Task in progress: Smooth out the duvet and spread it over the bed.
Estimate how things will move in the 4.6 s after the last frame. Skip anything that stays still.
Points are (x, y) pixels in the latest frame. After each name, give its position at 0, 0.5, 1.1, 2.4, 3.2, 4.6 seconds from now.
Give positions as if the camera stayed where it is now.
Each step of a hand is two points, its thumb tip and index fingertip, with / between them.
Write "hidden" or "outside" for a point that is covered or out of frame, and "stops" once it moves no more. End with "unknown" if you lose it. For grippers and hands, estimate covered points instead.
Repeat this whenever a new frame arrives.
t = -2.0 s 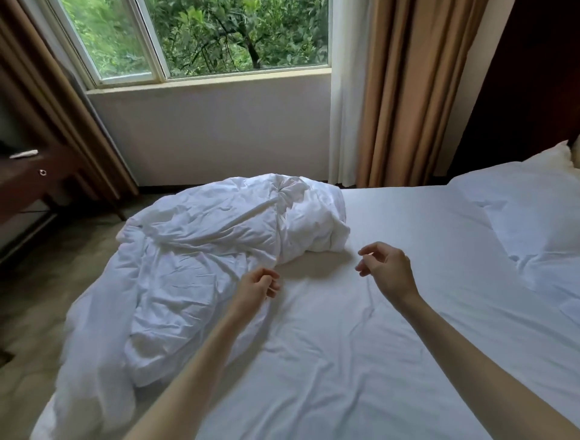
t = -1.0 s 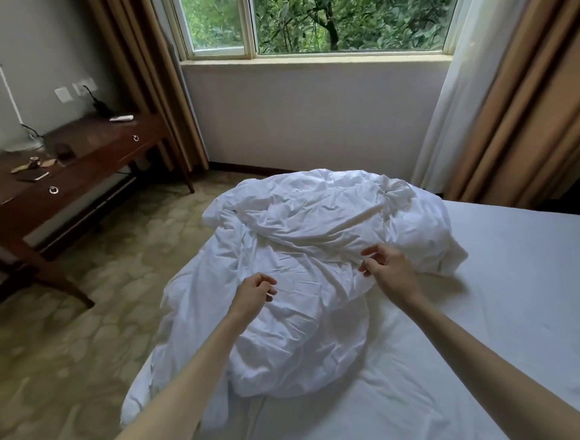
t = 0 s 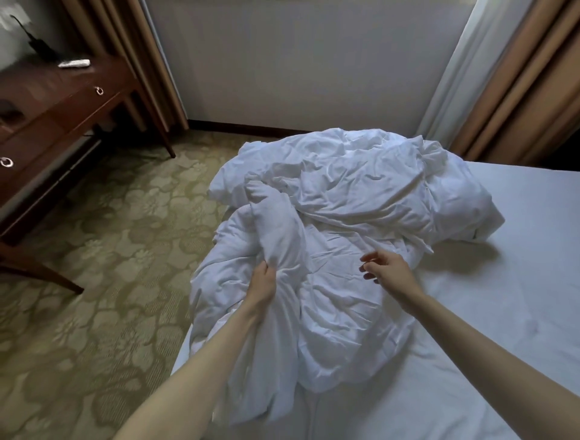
white duvet: (322, 245) (334, 248) (360, 246) (386, 248) (377, 246) (399, 254)
left hand: (273, 259)/(282, 260) (410, 282)/(413, 292) (465, 307)/(432, 284) (515, 285)/(495, 268) (559, 202)/(556, 197) outside
right hand: (367, 267)/(360, 264) (401, 223)/(392, 227) outside outside outside outside

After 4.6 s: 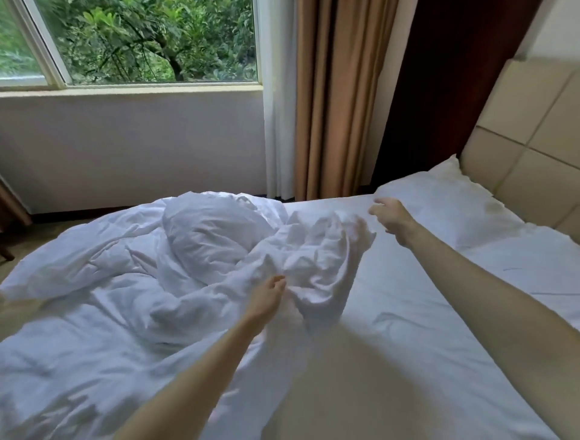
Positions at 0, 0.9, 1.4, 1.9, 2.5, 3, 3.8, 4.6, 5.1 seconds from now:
white duvet: (177, 299) (176, 331) (174, 320) (154, 332) (202, 314) (259, 339) (237, 288) (259, 269) (256, 280)
left hand: (283, 281)/(291, 282) outside/(269, 398) (210, 351)/(219, 343) (113, 354)/(128, 345) (215, 305)/(222, 304) (261, 396)/(266, 397) (328, 274)/(314, 268) (338, 294)/(338, 292) (354, 329)/(349, 322)
right hand: (368, 210)/(370, 202) (340, 391)/(331, 386) (302, 374)/(298, 377) (229, 302)/(228, 300) (366, 234)/(371, 244) (393, 345)/(394, 344) (377, 254)/(373, 258) (398, 256)/(394, 254) (335, 255)/(333, 276)

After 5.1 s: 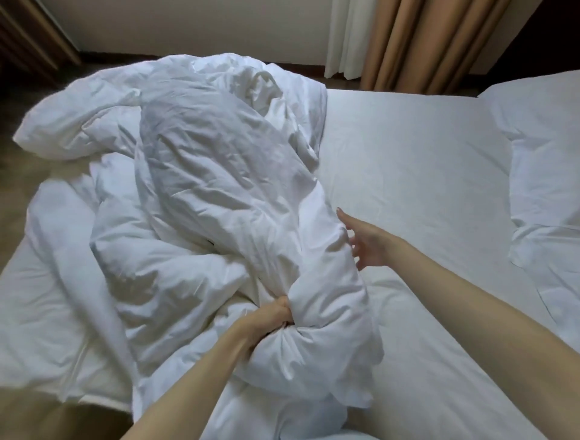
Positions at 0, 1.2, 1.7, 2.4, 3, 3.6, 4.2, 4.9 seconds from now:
white duvet: (199, 222) (208, 278) (214, 298) (217, 285) (322, 257) (371, 251) (322, 265) (360, 243)
left hand: (306, 324)/(312, 306) (290, 248)/(292, 233) (309, 337)/(320, 344) (327, 329)/(349, 325) (499, 246)/(544, 229) (505, 280)/(501, 288) (335, 325)/(345, 320) (414, 289)/(411, 282)
right hand: (333, 210)/(325, 234) (415, 362)/(424, 378) (366, 190)/(379, 191) (345, 238)/(333, 256) outside outside (573, 317)/(579, 290) (553, 308)/(563, 278)

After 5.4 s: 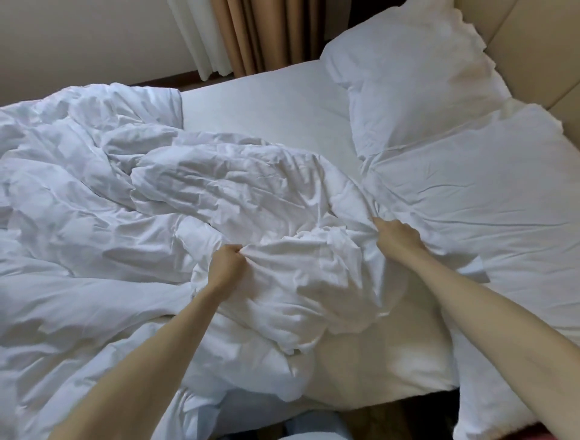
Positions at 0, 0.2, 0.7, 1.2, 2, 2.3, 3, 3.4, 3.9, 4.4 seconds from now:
white duvet: (172, 240) (161, 261) (123, 317) (183, 352) (207, 373) (180, 248) (180, 248) (179, 246) (167, 247) (123, 265)
left hand: (236, 261)/(249, 265) (210, 259)/(225, 248) (159, 339)/(186, 324) (222, 360)/(239, 368) (256, 427)/(280, 411) outside outside outside/(56, 432) outside outside
right hand: (389, 233)/(377, 220) (401, 221)/(390, 207) (429, 298)/(418, 288) (511, 335)/(493, 323) (408, 370)/(410, 375) (256, 405)/(261, 403) outside/(107, 421) (109, 429)/(121, 418) outside outside

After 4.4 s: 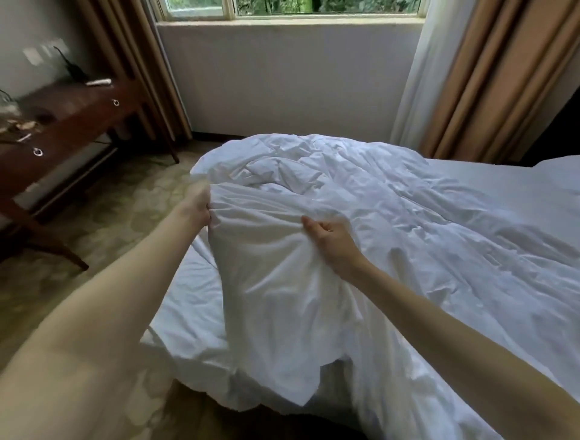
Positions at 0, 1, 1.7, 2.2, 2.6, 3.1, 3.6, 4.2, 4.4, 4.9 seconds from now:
white duvet: (372, 254) (309, 246) (316, 239) (279, 248) (289, 260) (324, 264) stops
left hand: (212, 191)/(228, 188) (114, 250)/(123, 267) (172, 211)/(180, 202) (45, 181)/(44, 189) (42, 265)/(60, 259) (102, 247)/(111, 251) (222, 225)/(232, 227) (249, 193)/(251, 194) (235, 186)/(231, 185) (228, 210)/(205, 204)
right hand: (301, 217)/(305, 247) (181, 175)/(171, 190) (228, 144)/(223, 155) (139, 216)/(138, 223) (140, 251)/(137, 253) (170, 263)/(162, 260) (311, 242)/(305, 241) (321, 214)/(318, 213) (303, 195)/(302, 193) (269, 191)/(274, 168)

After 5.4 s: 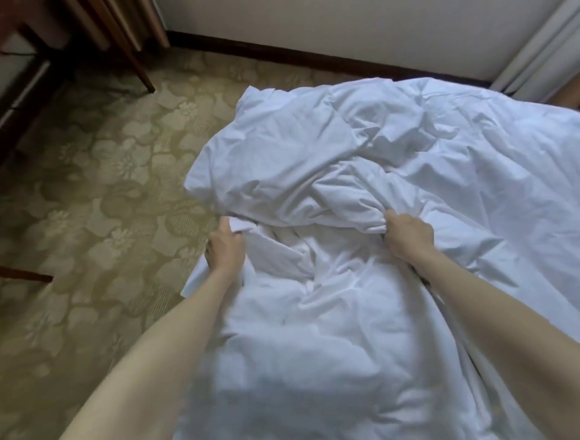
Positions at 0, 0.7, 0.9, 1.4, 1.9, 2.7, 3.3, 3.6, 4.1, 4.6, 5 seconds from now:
white duvet: (381, 254) (433, 239) (416, 248) (418, 271) (418, 271) (418, 271) (418, 271) (418, 271) (418, 271) (418, 271) (417, 247)
left hand: (231, 233)/(226, 226) (306, 114)/(297, 110) (311, 179)/(278, 156) (429, 215)/(434, 195) outside unknown
right hand: (394, 224)/(393, 219) outside (570, 140)/(562, 130) outside unknown

